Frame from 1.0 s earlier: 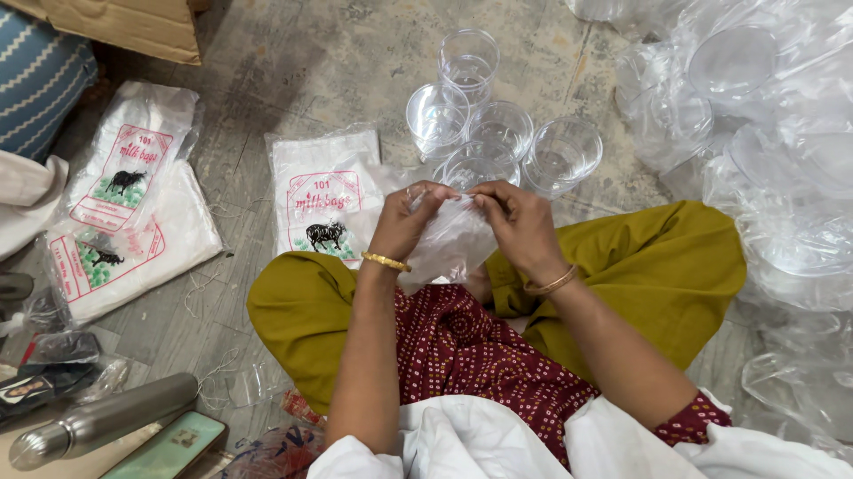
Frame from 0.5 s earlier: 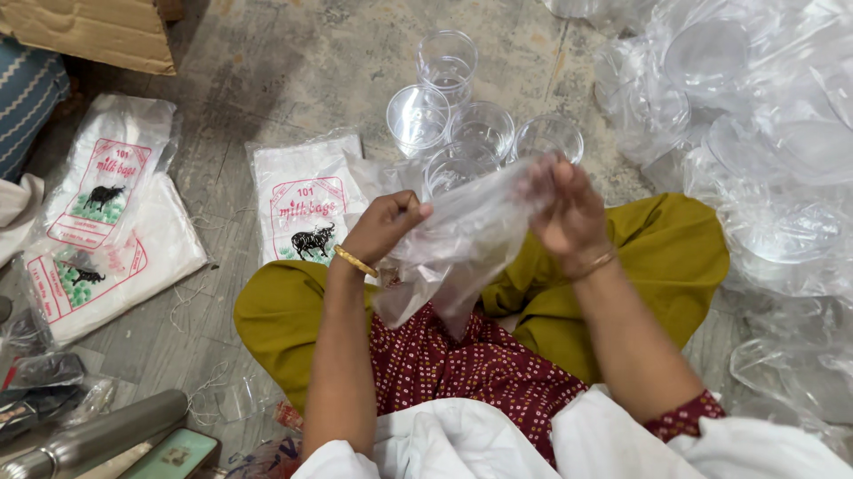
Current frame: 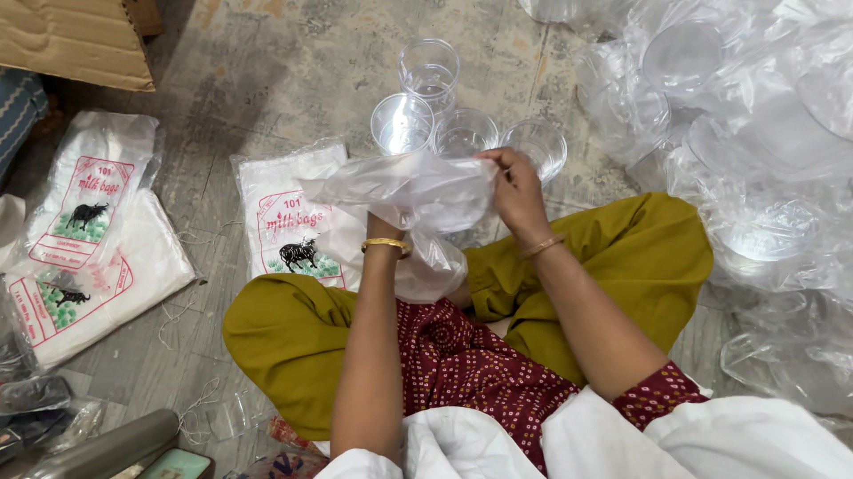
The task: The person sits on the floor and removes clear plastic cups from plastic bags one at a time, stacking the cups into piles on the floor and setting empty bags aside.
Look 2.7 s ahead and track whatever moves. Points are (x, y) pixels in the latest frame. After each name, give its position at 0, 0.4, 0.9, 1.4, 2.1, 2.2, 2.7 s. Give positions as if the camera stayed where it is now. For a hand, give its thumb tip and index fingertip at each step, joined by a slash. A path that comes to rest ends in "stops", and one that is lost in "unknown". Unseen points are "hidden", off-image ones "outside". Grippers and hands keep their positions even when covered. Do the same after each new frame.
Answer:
clear plastic bag: (413, 189) (434, 196) (451, 274) (756, 135) hidden hidden hidden
clear plastic cup: (449, 196) (450, 212) (474, 297) (754, 126) hidden hidden hidden
bunch of clear plastic bags: (400, 255) (396, 253) (368, 218) (395, 258) (409, 265) (408, 263) (401, 254)
left hand: (412, 192)/(411, 180) (402, 191)/(409, 197) (434, 171)/(427, 182) (420, 181)/(430, 187) (424, 180)/(441, 201) (417, 181)/(436, 202) (430, 209)/(437, 202)
right hand: (496, 172)/(482, 159) (495, 202)/(488, 191) (483, 206)/(437, 223) (845, 142)/(818, 132) (439, 244)/(445, 190) (435, 242)/(434, 218) (456, 220)/(454, 219)

